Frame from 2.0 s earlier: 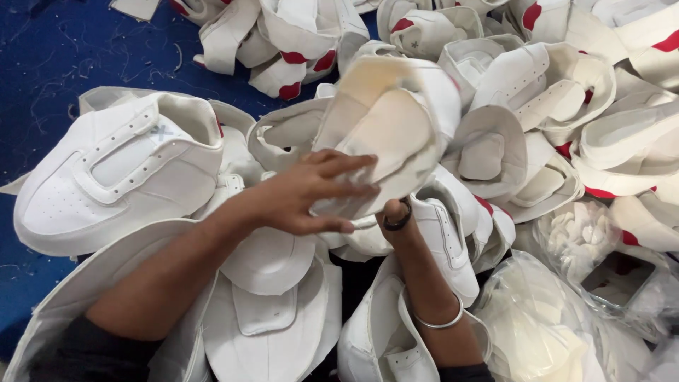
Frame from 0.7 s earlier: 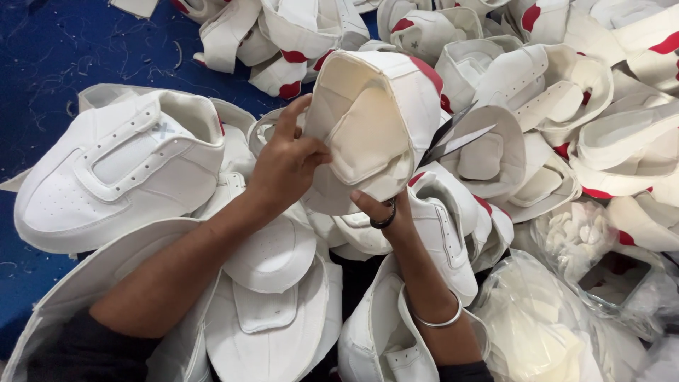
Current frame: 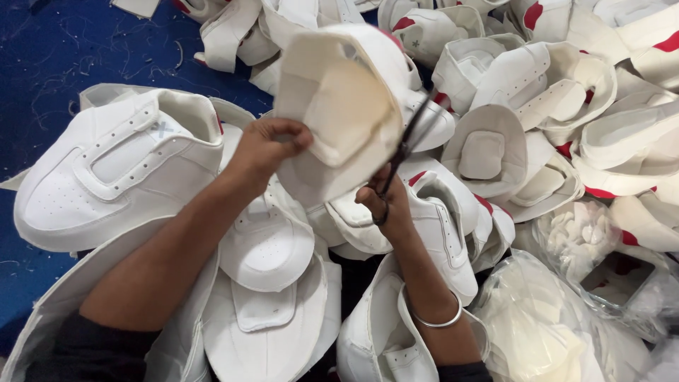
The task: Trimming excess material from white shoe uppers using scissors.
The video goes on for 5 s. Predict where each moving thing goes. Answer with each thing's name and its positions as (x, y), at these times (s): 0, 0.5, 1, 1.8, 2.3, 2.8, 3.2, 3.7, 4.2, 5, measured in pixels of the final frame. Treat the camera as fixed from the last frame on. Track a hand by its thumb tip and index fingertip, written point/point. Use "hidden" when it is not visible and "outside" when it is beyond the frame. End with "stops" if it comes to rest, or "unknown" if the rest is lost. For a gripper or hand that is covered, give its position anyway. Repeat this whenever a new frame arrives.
black metal scissors: (401, 154) (335, 171) (340, 169) (336, 171) (399, 155) (423, 153) (539, 168) (475, 131) (539, 190) (408, 139)
white shoe upper with red heel: (342, 111) (289, 74) (297, 73) (322, 82) (310, 73) (359, 136) (612, 22) (658, 28) stops
white shoe upper with red heel: (350, 221) (350, 221) (350, 221) (350, 221) (350, 221) (350, 221) (350, 221) (350, 221) (344, 192) (270, 105)
white shoe upper, grey lining showing: (268, 134) (268, 134) (268, 134) (268, 134) (268, 134) (268, 134) (299, 132) (297, 131) (348, 97) (348, 97)
left hand: (311, 142)/(313, 141) (280, 107)/(277, 106) (284, 113)/(284, 107) (293, 119)/(294, 114) (284, 105)/(282, 100) (254, 88)/(264, 94) (281, 114)/(269, 103) (305, 181)/(335, 178) (332, 163)/(337, 153) (238, 88)/(241, 90)
right hand: (361, 194)/(362, 178) (358, 208)/(344, 227) (365, 198)/(354, 223) (354, 204)/(349, 226) (401, 208)/(364, 197) (391, 170)/(378, 155) (551, 164)/(528, 117) (432, 146)/(426, 149) (485, 167)/(477, 175) (380, 174)/(376, 180)

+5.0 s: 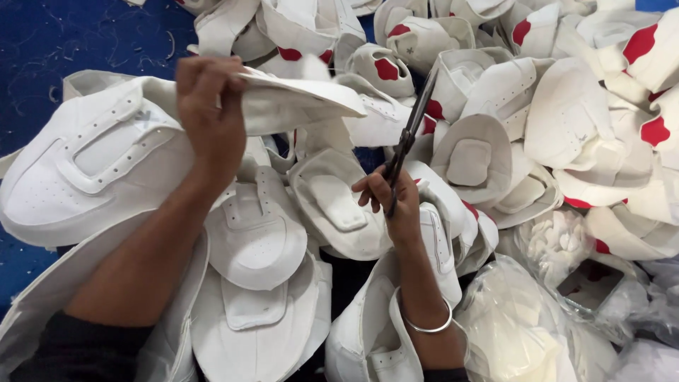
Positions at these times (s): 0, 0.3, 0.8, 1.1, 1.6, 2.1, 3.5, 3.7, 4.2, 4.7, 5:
black metal scissors: (406, 141) (383, 153) (349, 173) (358, 177) (352, 179) (340, 183) (342, 221) (337, 214) (326, 197) (335, 178) (361, 175)
white shoe upper with red heel: (292, 101) (282, 92) (259, 75) (272, 88) (283, 110) (275, 111) (250, 133) (255, 124) (265, 103) (266, 143) (312, 133)
white shoe upper with red heel: (377, 117) (336, 124) (351, 119) (356, 121) (366, 126) (353, 145) (342, 163) (347, 159) (366, 150) (374, 161) (435, 175)
left hand: (241, 79)/(245, 81) (219, 52)/(225, 60) (187, 44)/(195, 53) (212, 48)/(222, 68) (232, 58)/(238, 80) (232, 60)/(239, 80) (220, 61)/(226, 82) (223, 62)/(229, 87) (219, 56)/(226, 78) (247, 84)/(247, 103) (249, 79)/(249, 81)
right hand: (378, 174)/(372, 180) (396, 188)/(372, 203) (379, 205)/(346, 226) (400, 229)/(356, 236) (374, 231)/(345, 228) (367, 221)/(337, 233) (410, 250)/(346, 264) (402, 253)/(340, 268) (349, 234)/(323, 246) (357, 206)/(336, 238) (400, 207)/(333, 219)

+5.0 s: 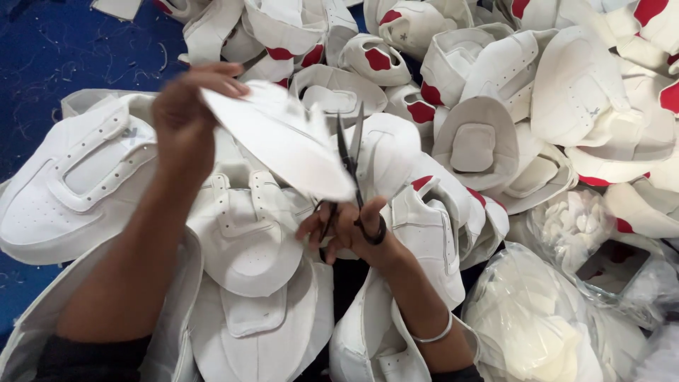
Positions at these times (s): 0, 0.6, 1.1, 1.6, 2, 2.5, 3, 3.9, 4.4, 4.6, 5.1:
black metal scissors: (350, 172) (433, 168) (433, 169) (332, 161) (331, 160) (332, 162) (331, 164) (326, 172) (332, 170) (335, 169) (331, 172)
white shoe upper with red heel: (281, 136) (329, 139) (356, 115) (267, 74) (274, 75) (272, 77) (274, 81) (272, 84) (275, 87) (275, 87) (295, 97)
left hand: (222, 85)/(222, 88) (285, 145)/(293, 136) (323, 176)/(333, 146) (262, 105)/(265, 82) (272, 112)/(272, 88) (270, 113)/(267, 90) (269, 113)/(271, 93) (267, 113)/(268, 92) (270, 117)/(272, 91) (267, 115)/(271, 90) (282, 134)/(283, 109)
right hand: (391, 202)/(326, 219) (377, 198)/(386, 175) (364, 195)/(380, 176) (323, 203)/(352, 201) (324, 201)/(353, 203) (328, 198)/(357, 204) (329, 196)/(358, 201) (320, 211)/(357, 210) (324, 205)/(360, 208) stops

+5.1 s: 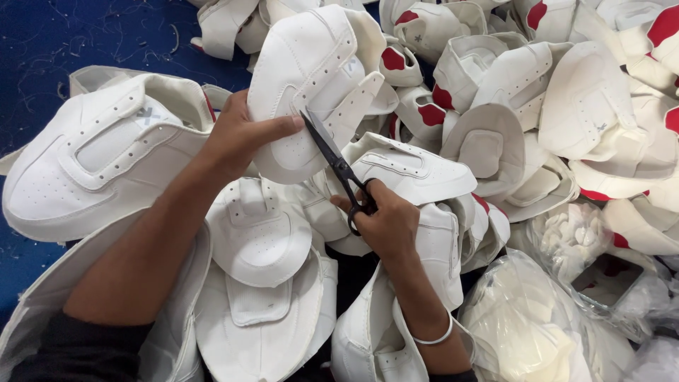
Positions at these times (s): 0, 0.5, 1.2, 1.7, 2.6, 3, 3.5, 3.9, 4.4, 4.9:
black metal scissors: (342, 169) (389, 157) (457, 173) (445, 167) (432, 163) (340, 180) (349, 173) (353, 174) (340, 179) (349, 179)
white shoe upper with red heel: (314, 90) (312, 93) (386, 146) (370, 144) (359, 137) (316, 84) (321, 84) (325, 83) stops
left hand: (299, 126)/(299, 101) (307, 129)/(296, 91) (361, 206)/(358, 200) (352, 190)/(351, 153) (325, 151)/(326, 150) (292, 109)/(288, 105) (294, 110)/(291, 110) (303, 111)/(293, 81) (304, 117)/(301, 109) (291, 107)/(289, 91)
right hand: (332, 200)/(367, 206) (365, 196)/(372, 200) (397, 195)/(387, 176) (375, 199)/(377, 171) (371, 187)/(383, 162) (376, 229)/(351, 235) (375, 208)/(361, 231) (397, 208)/(355, 229) (380, 220)/(354, 237) (405, 196)/(372, 239)

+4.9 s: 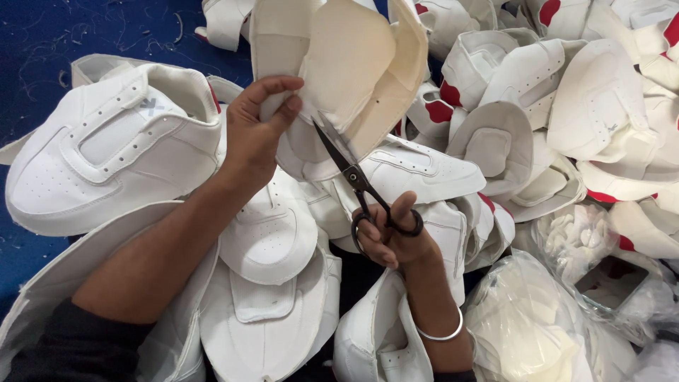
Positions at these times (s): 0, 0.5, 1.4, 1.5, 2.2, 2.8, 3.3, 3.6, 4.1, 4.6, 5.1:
black metal scissors: (355, 177) (357, 174) (399, 166) (398, 165) (398, 158) (404, 163) (460, 175) (458, 174) (432, 165) (356, 173) (358, 173)
white shoe upper with red heel: (337, 80) (346, 85) (357, 87) (354, 84) (321, 83) (308, 76) (378, 152) (372, 157) (335, 142) (299, 85) (309, 100)
left hand: (299, 102)/(297, 86) (305, 107)/(307, 92) (312, 113)/(301, 74) (308, 109)/(295, 69) (262, 97)/(262, 65) (254, 91)/(254, 57) (307, 160)/(306, 175) (338, 159)/(349, 122) (340, 163)/(353, 126) (301, 121)/(296, 89) (309, 131)/(308, 102)
right hand: (412, 196)/(376, 238) (418, 189)/(381, 233) (388, 223)/(364, 195) (389, 219)/(365, 202) (368, 194)/(384, 192) (371, 195)/(382, 201) (450, 188)/(421, 162) (387, 195)/(397, 157) (372, 194)/(376, 176) (398, 221)/(358, 232) (393, 223)/(355, 228)

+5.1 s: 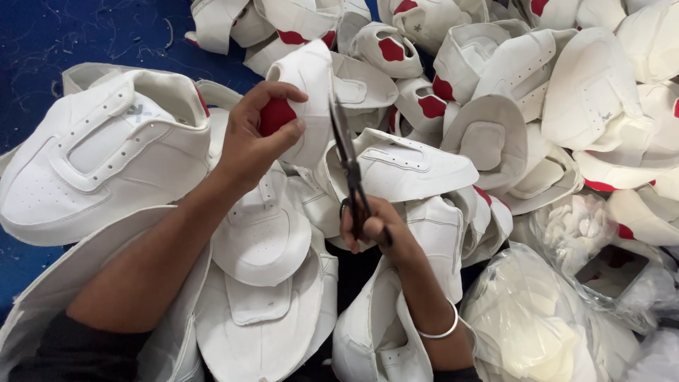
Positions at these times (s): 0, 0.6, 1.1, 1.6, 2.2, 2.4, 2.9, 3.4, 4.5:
black metal scissors: (351, 172) (340, 185) (347, 179) (380, 159) (457, 165) (429, 146) (564, 206) (505, 149) (422, 146)
white shoe upper with red heel: (299, 101) (295, 98) (305, 105) (311, 107) (318, 134) (303, 187) outside outside outside
left hand: (300, 132)/(298, 102) (304, 113)/(298, 108) (298, 119)/(290, 116) (268, 94)/(277, 96) (232, 56)/(254, 62) (223, 60)/(227, 59) (260, 81)/(259, 77) (329, 171)/(336, 142) (327, 180)/(332, 161)
right hand: (386, 221)/(350, 227) (372, 240)/(348, 238) (393, 217)/(347, 223) (411, 211)/(366, 221) (390, 192)/(395, 170) (393, 183)/(377, 157) (570, 196)/(552, 175) (463, 165)/(468, 180) (404, 185)/(430, 168)

